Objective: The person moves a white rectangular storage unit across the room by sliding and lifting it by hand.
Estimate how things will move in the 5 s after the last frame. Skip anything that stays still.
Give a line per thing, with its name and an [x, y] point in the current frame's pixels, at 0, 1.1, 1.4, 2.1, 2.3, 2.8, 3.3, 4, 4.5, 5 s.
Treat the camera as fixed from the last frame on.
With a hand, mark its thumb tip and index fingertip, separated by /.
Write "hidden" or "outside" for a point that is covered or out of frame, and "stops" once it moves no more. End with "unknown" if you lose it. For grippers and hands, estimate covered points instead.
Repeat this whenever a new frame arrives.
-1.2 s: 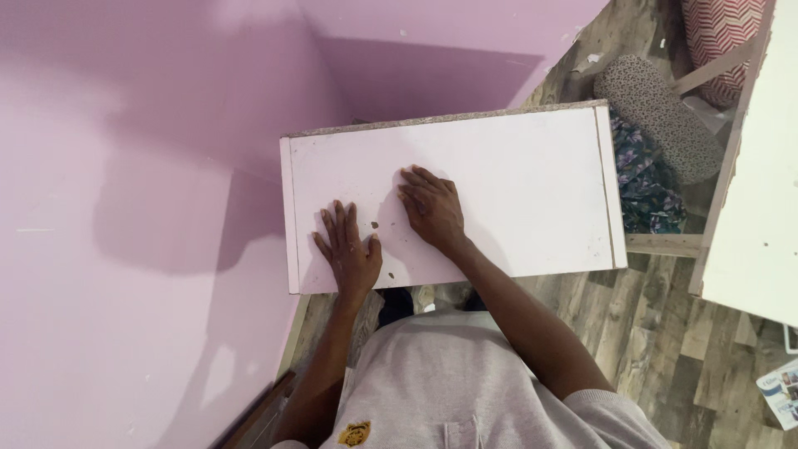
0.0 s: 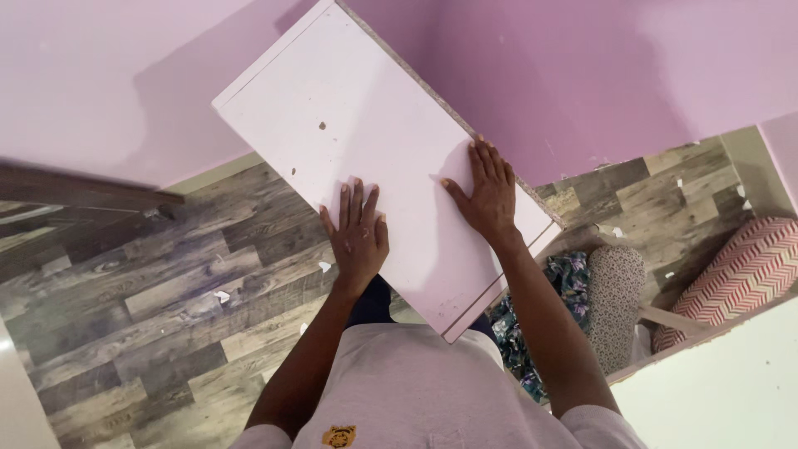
white rectangular storage unit: [384, 168] [404, 191] [402, 177] [445, 215] [473, 232] [495, 244] [497, 230] [476, 161] [461, 136] [483, 135]
left hand: [379, 218]/[371, 190] [416, 279]/[392, 284] [420, 270]/[383, 283] [440, 294]/[394, 303] [458, 312]/[415, 313] [470, 327]/[428, 316] [465, 311]/[429, 297] [446, 253]/[414, 248] [422, 276]/[421, 270] [461, 269]/[459, 262]
right hand: [446, 182]/[475, 145] [518, 192]/[522, 209] [511, 195]/[517, 209] [548, 229]/[544, 234] [571, 259]/[562, 259] [583, 288]/[571, 284] [580, 279]/[568, 275] [557, 222]/[552, 233] [568, 239]/[555, 231] [603, 217]/[584, 215]

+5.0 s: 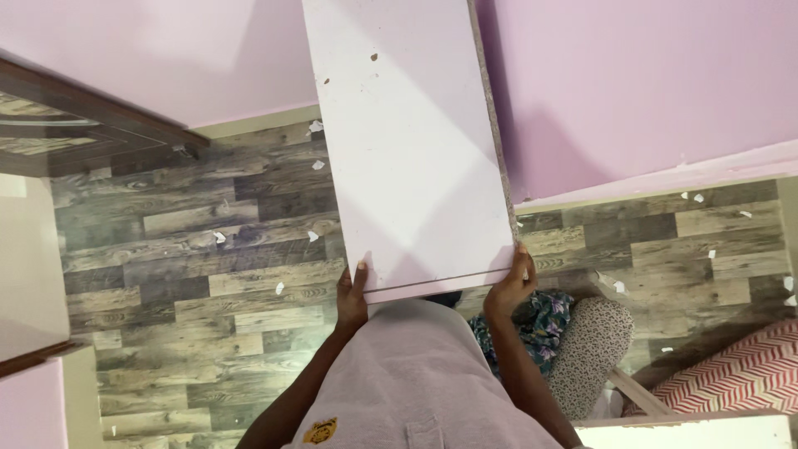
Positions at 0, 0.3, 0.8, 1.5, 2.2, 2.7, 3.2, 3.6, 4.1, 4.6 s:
white rectangular storage unit: [411, 137] [413, 136] [415, 134] [420, 134] [426, 118] [424, 69] [425, 88] [422, 97] [430, 93] [426, 121]
left hand: [361, 264]/[370, 258] [370, 264]/[375, 259] [347, 269]/[371, 264] [378, 264]/[399, 265] [395, 265]/[400, 265] [378, 193]/[404, 195] [368, 199]/[397, 203] [365, 208]/[392, 205] [382, 199]/[406, 198] [330, 276]/[347, 279]
right hand: [523, 254]/[511, 246] [528, 246]/[514, 242] [501, 256]/[499, 254] [452, 274]/[441, 260] [457, 254]/[449, 233] [436, 197]/[427, 188] [436, 190]/[433, 199] [451, 189]/[448, 186] [461, 190]/[448, 180] [473, 186]/[460, 170]

